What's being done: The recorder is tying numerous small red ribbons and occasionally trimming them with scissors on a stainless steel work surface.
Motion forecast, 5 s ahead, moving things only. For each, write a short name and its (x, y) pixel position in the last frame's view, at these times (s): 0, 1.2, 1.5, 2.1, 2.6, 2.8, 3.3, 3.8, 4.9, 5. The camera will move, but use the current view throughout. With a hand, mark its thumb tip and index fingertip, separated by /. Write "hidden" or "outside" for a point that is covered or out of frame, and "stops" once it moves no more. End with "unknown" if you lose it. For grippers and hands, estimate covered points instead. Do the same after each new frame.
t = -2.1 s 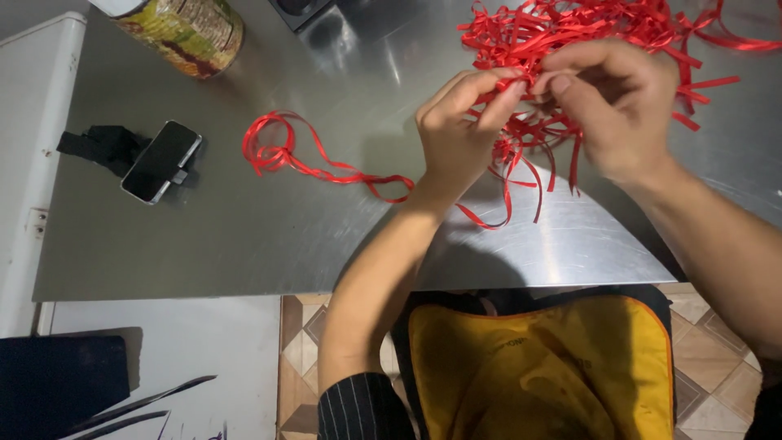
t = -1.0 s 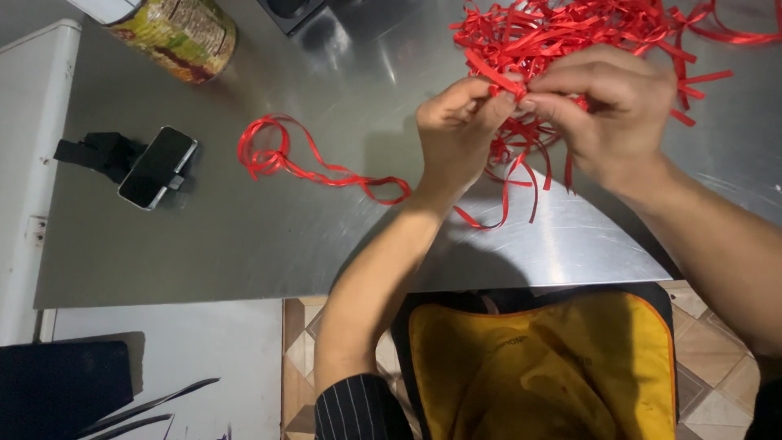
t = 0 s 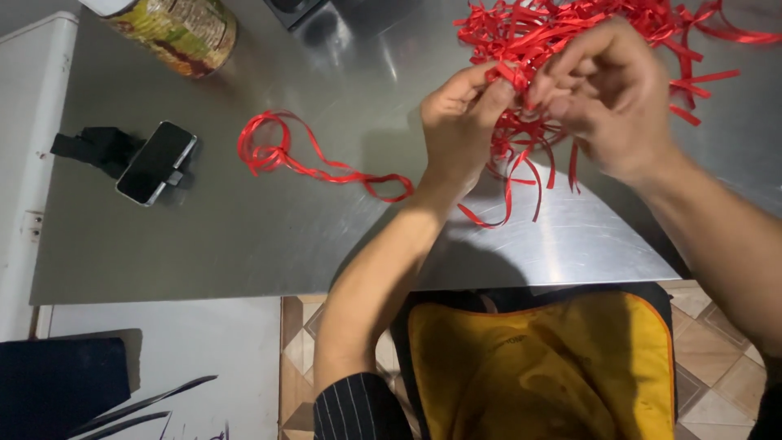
left hand: (504, 85)/(510, 70) (475, 66)/(491, 59) (475, 64)/(489, 54) (511, 78)/(519, 65) (499, 76)/(513, 59) (504, 78)/(509, 51) (509, 94)/(515, 47) (511, 110)/(527, 48) (525, 111)/(523, 100) (525, 112)/(522, 103)
right hand: (549, 99)/(569, 66) (527, 92)/(540, 77) (530, 99)/(546, 86) (512, 120)/(533, 68) (499, 128)/(517, 84) (525, 96)/(535, 80) (532, 96)/(534, 90) (535, 91)/(530, 86) (525, 114)/(537, 107) (520, 117)/(537, 105)

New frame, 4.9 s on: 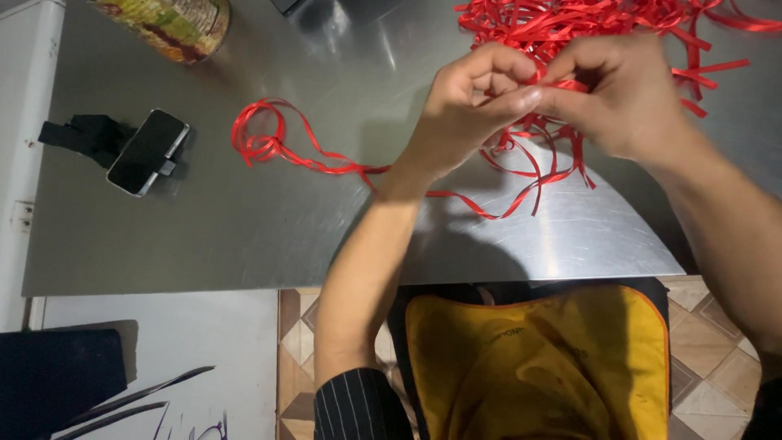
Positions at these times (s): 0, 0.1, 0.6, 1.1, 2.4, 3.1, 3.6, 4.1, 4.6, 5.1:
bunch of tied red ribbons: (552, 31) (552, 32) (550, 34) (544, 39) (540, 34) (535, 43) (535, 39) (538, 43) (539, 39) (534, 43)
left hand: (535, 94)/(533, 81) (535, 95)/(531, 85) (530, 96)/(526, 101) (496, 70)/(499, 69) (518, 83)/(520, 79) (501, 72)/(511, 72) (496, 70)/(504, 77) (487, 63)/(501, 69) (470, 54)/(478, 71) (529, 100)/(529, 106)
right hand: (533, 97)/(546, 90) (528, 100)/(545, 88) (529, 102)/(546, 89) (544, 88)/(556, 78) (530, 95)/(543, 81) (538, 101)/(545, 90) (526, 106)/(535, 80) (534, 85)/(541, 84) (535, 79)/(544, 87) (523, 103)/(543, 83)

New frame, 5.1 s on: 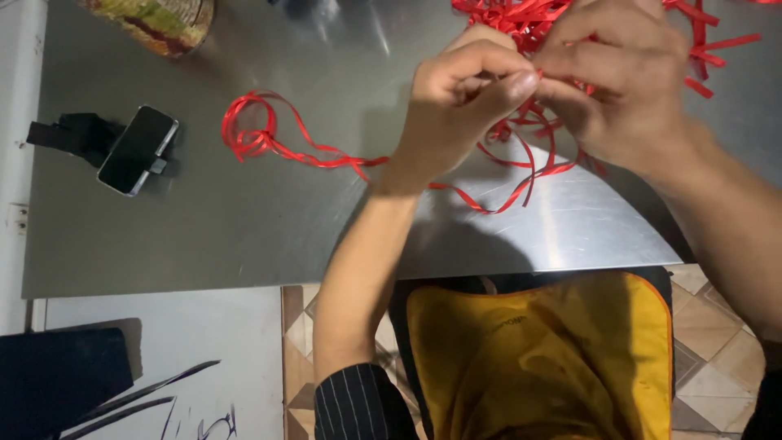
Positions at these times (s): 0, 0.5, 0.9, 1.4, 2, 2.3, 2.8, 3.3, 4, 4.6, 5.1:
bunch of tied red ribbons: (528, 22) (520, 29) (522, 31) (522, 42) (523, 31) (527, 30) (536, 39) (535, 41) (528, 37) stops
left hand: (524, 84)/(525, 91) (484, 39)/(490, 8) (497, 50)/(499, 11) (462, 26)/outside (534, 73)/(533, 56) (526, 69)/(528, 53) (514, 67)/(506, 28) (511, 69)/(517, 42) (514, 73)/(514, 71) stops
right hand: (519, 87)/(539, 65) (516, 80)/(533, 71) (524, 95)/(529, 77) (548, 51)/(550, 42) (552, 47)/(548, 40) (561, 38)/(561, 28) (545, 48)/(545, 43) (533, 64)/(534, 51) (533, 70)/(544, 66) (551, 69)/(550, 67) (563, 73)/(555, 65)

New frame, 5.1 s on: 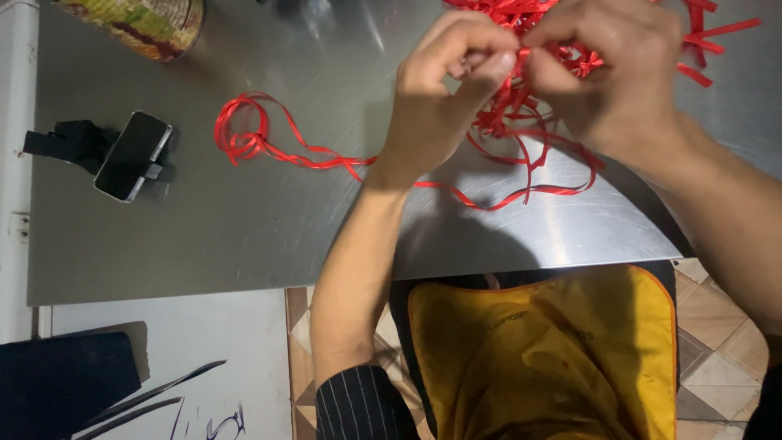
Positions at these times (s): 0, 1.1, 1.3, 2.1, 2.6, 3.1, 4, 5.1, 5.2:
bunch of tied red ribbons: (523, 22) (526, 31) (527, 31) (520, 28) (520, 28) (514, 33) (509, 42) (526, 50) (527, 42)
left hand: (505, 63)/(505, 57) (506, 69)/(514, 20) (498, 59)/(512, 28) (499, 54)/(515, 44) (492, 49)/(504, 45) (473, 45)/(481, 54) (468, 52)/(477, 35) (505, 73)/(514, 55) (503, 63)/(509, 39)
right hand: (561, 60)/(553, 52) (528, 55)/(528, 49) (527, 58)/(526, 43) (508, 87)/(523, 57) (511, 85)/(523, 73) (525, 76)/(550, 69) (540, 39)/(542, 42) (528, 73)/(535, 51) (530, 60)/(533, 47)

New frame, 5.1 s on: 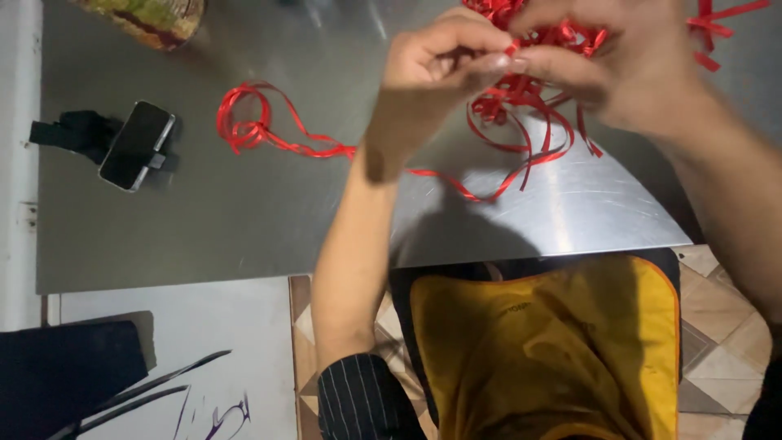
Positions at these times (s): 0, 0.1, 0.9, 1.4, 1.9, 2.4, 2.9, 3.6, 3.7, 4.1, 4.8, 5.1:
bunch of tied red ribbons: (519, 43) (520, 35) (521, 45) (509, 49) (506, 49) (522, 39) (523, 39) (534, 47) (536, 50) (524, 27) outside outside
left hand: (498, 65)/(507, 48) (496, 55)/(502, 32) (502, 39)/(500, 22) (489, 41)/(490, 32) (481, 40)/(482, 31) (519, 58)/(526, 26) (492, 46)/(502, 41) (506, 51)/(514, 47) (508, 53)/(516, 45) (482, 29)/(487, 14) (515, 47)/(523, 35) (529, 52)/(530, 66)
right hand: (521, 65)/(528, 44) (523, 52)/(526, 40) (533, 39)/(529, 28) (523, 59)/(517, 48) (525, 53)/(522, 20) (540, 28)/(521, 25) (540, 37)/(530, 30) (573, 38)/(564, 28) (559, 29)/(562, 26) (550, 18)/(565, 25) (545, 17)/(546, 1) (550, 12)/(549, 4)

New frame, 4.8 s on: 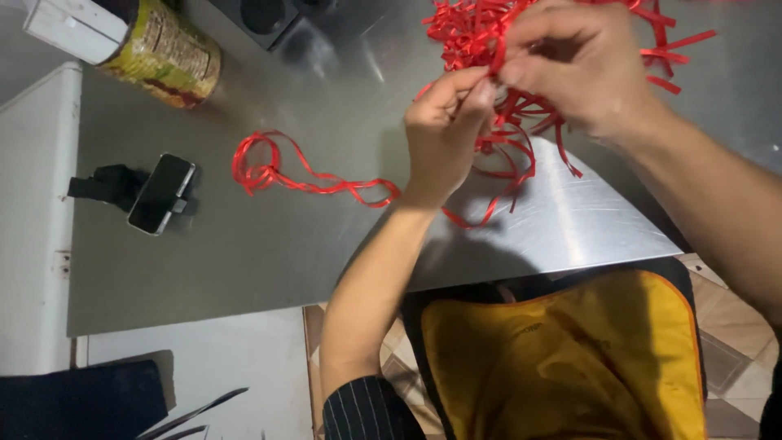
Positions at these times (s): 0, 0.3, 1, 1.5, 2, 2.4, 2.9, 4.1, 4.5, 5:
bunch of tied red ribbons: (495, 43) (504, 29) outside outside outside outside (587, 2) (568, 22) stops
left hand: (489, 87)/(496, 77) (503, 90)/(508, 101) (469, 72)/(453, 24) (480, 84)/(459, 29) (473, 80)/(455, 32) (477, 93)/(468, 42) (472, 92)/(463, 44) (464, 99)/(461, 87) (454, 85)/(447, 59) (464, 81)/(467, 65)
right hand: (509, 61)/(508, 49) (514, 57)/(512, 51) (497, 96)/(509, 65) (506, 79)/(506, 67) (503, 80)/(505, 67) (512, 64)/(513, 59) (499, 89)/(499, 53) (489, 97)/(501, 80) (492, 93)/(502, 77) (486, 103)/(498, 67)

